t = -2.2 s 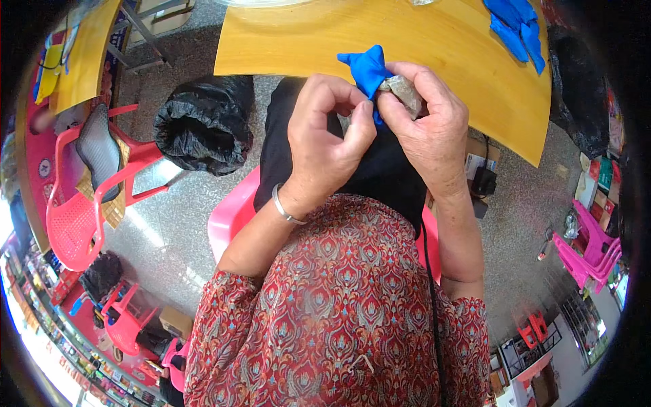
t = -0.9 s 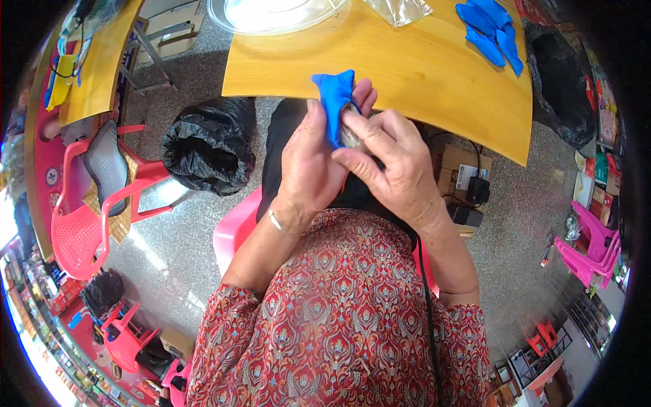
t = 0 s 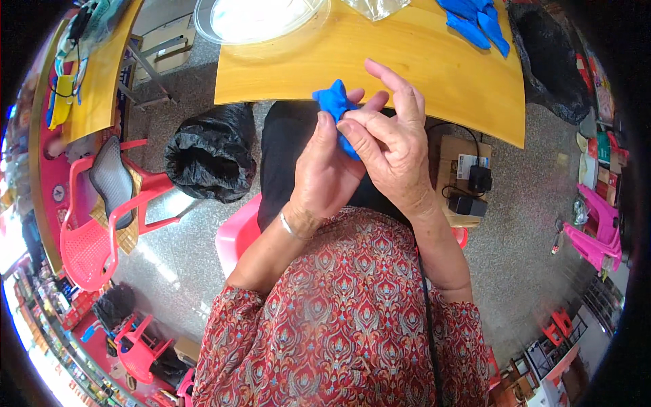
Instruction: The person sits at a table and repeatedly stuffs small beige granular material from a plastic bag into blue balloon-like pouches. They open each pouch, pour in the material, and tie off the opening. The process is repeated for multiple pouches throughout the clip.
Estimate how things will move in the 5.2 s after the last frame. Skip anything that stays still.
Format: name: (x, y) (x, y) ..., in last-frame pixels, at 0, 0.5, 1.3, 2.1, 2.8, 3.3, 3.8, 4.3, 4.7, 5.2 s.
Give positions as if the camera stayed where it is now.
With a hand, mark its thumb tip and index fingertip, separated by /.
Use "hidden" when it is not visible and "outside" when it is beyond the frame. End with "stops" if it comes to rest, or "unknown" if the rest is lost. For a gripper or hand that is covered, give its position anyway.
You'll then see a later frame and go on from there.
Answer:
blue fabric pouch: (338, 110) (334, 105) (334, 125) (365, 125) (354, 125) (356, 90) (365, 64) (360, 62) (355, 60) (352, 60)
small clear packet of beige granules: hidden hidden (353, 156) (363, 149) (353, 145) (358, 112) (361, 79) (363, 78) (360, 76) (355, 80)
left hand: (317, 109)/(359, 90) (333, 116)/(363, 101) (333, 139)/(361, 119) (369, 159)/(361, 124) (361, 145)/(338, 121) (359, 125)/(339, 90) (356, 92)/(347, 80) (346, 82)/(342, 76) (344, 81)/(341, 77) (339, 77)/(333, 77)
right hand: (338, 135)/(346, 119) (346, 146)/(347, 115) (357, 146)/(356, 132) (377, 146)/(382, 147) (375, 149)/(382, 150) (368, 114)/(384, 83) (372, 89)/(367, 69) (368, 93)/(367, 75) (362, 89)/(360, 72) (362, 92)/(359, 75)

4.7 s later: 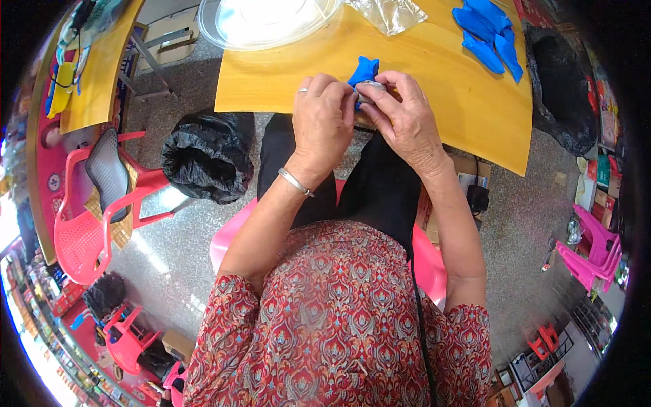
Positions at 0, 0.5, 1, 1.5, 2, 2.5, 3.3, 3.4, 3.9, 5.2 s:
blue fabric pouch: (363, 76) (361, 76) (348, 68) (329, 78) (327, 91) (317, 137) (329, 128) (331, 128) (339, 122) (332, 140)
small clear packet of beige granules: (367, 94) (362, 98) (357, 87) (339, 92) (361, 110) hidden hidden hidden hidden (353, 151)
left hand: (350, 97)/(347, 93) (345, 92)/(338, 92) (338, 89)/(331, 81) (326, 74)/(327, 69) (317, 102)/(331, 67) (289, 138)/(317, 81) (309, 144)/(339, 92) (318, 147)/(341, 94) (341, 165)/(371, 117) (335, 148)/(339, 124)
right hand: (368, 108)/(368, 89) (367, 110)/(366, 93) (357, 98)/(353, 80) (349, 98)/(339, 82) (336, 134)/(358, 97) (326, 177)/(350, 149) (336, 184)/(348, 142) (340, 181)/(350, 142) (357, 170)/(362, 137) (344, 176)/(359, 119)

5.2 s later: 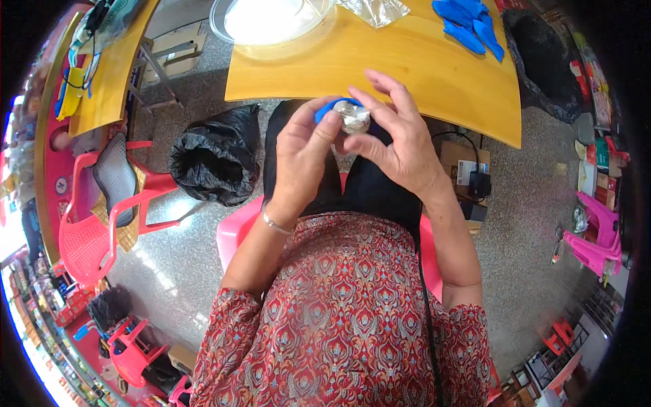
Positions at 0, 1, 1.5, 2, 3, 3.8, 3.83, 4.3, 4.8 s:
blue fabric pouch: (334, 109) (346, 128) (356, 142) (348, 117) (343, 106) (341, 117) (341, 117) (344, 122) (345, 120)
small clear packet of beige granules: (354, 118) (361, 150) (373, 156) (373, 133) (367, 116) (351, 115) stops
left hand: (337, 115)/(339, 98) (330, 121)/(349, 114) (341, 129)/(354, 126) (342, 132)/(331, 129) (328, 102)/(335, 105) (323, 102)/(341, 93) (323, 104)/(344, 93) (327, 115)/(348, 107) (337, 119)/(350, 110)
right hand: (347, 139)/(356, 89) (357, 163)/(350, 140) (369, 173)/(364, 148) (369, 147)/(366, 120) (374, 126)/(357, 108) (356, 130)/(345, 104) (356, 129)/(344, 104) (358, 124)/(351, 105) (357, 119)/(358, 99)

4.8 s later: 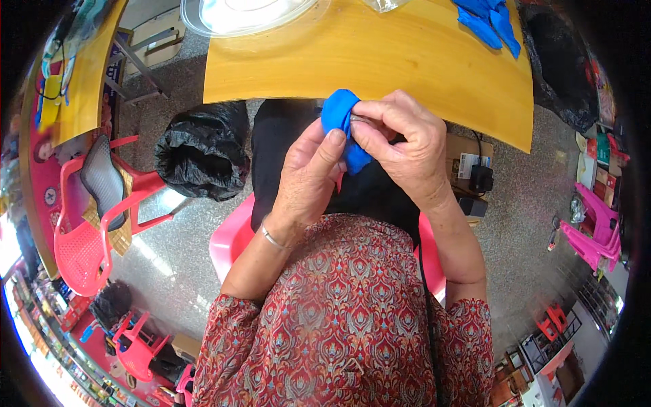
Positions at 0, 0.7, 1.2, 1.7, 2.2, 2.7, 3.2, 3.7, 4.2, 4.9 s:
blue fabric pouch: (343, 129) (331, 128) (344, 144) (344, 144) (340, 131) (341, 126) (343, 110) (348, 120) (339, 136) (345, 141)
small clear packet of beige granules: (352, 123) (350, 117) (355, 124) (360, 132) (358, 138) (357, 144) (353, 123) (345, 119) (340, 134) (345, 132)
left hand: (333, 129)/(348, 113) (322, 121)/(346, 111) (329, 138)/(355, 124) (338, 144)/(357, 126) (331, 121)/(342, 99) (350, 139)/(341, 110) (334, 114)/(324, 95) (320, 121)/(320, 108) (348, 160)/(340, 131) (338, 166)/(330, 138)
right hand: (358, 128)/(359, 105) (350, 135)/(355, 114) (356, 150)/(353, 132) (357, 136)/(356, 104) (345, 115)/(366, 108) (357, 124)/(363, 125) (362, 115)/(367, 115) (377, 117)/(388, 117) (367, 135)/(367, 114) (382, 129)/(382, 118)

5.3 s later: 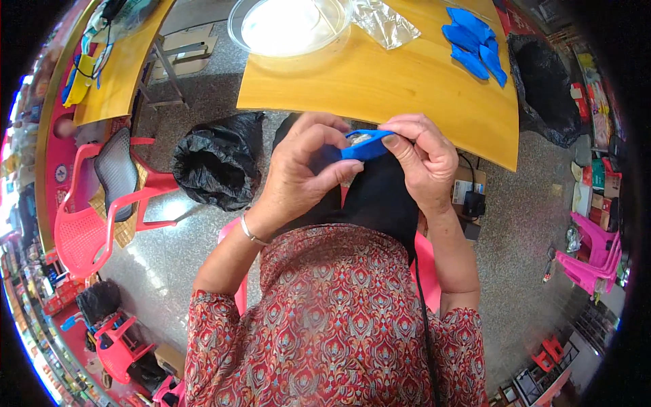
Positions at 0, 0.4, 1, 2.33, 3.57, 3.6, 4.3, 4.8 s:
blue fabric pouch: (357, 147) (359, 142) (358, 139) (359, 138) (383, 111) (374, 111) (354, 118) (355, 131)
small clear packet of beige granules: (359, 138) (366, 137) (377, 137) hidden hidden hidden hidden hidden
left hand: (357, 169)/(347, 147) (355, 153)/(348, 128) (359, 149)/(354, 122) (335, 117)/(375, 109) (347, 89)/(386, 89) (339, 88)/(380, 88) (320, 98)/(354, 77) (340, 127)/(348, 108)
right hand: (386, 138)/(386, 130) (384, 147)/(389, 135) (391, 147)/(400, 134) (362, 165)/(365, 141) (401, 133)/(404, 115) (393, 133)/(397, 113) (380, 137)/(390, 123) (389, 140)/(398, 132)

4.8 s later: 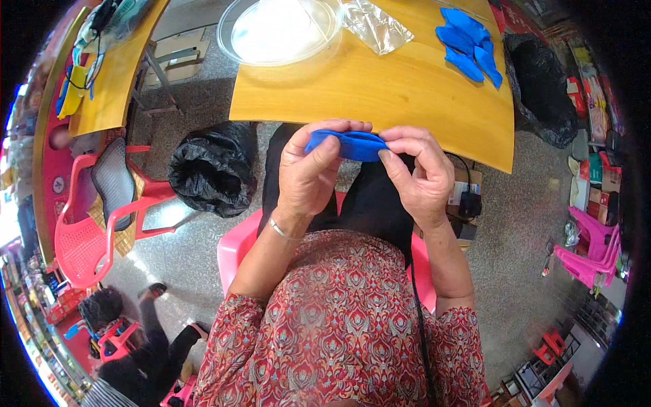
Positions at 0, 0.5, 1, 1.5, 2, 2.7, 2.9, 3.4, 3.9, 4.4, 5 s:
blue fabric pouch: (348, 144) (361, 144) (372, 151) (367, 132) (433, 129) (418, 141) (411, 142) (395, 138) (385, 139) (376, 144) (387, 144)
left hand: (332, 142)/(340, 121) (350, 152)/(349, 132) (367, 162)/(366, 149) (360, 150)/(361, 139) (349, 154)/(355, 149) (384, 121)/(387, 113) (391, 128)/(398, 130) (384, 136)/(390, 134) (385, 155)/(394, 135) (377, 152)/(390, 130) (389, 164)/(389, 135)
right hand: (382, 152)/(391, 145) (382, 154)/(383, 135) (393, 135)/(387, 133) (374, 153)/(372, 134) (442, 130)/(441, 124) (434, 137)/(428, 129) (431, 126)/(424, 117) (415, 125)/(412, 117) (408, 143)/(408, 122) (397, 155)/(400, 133) (406, 145)/(407, 135)

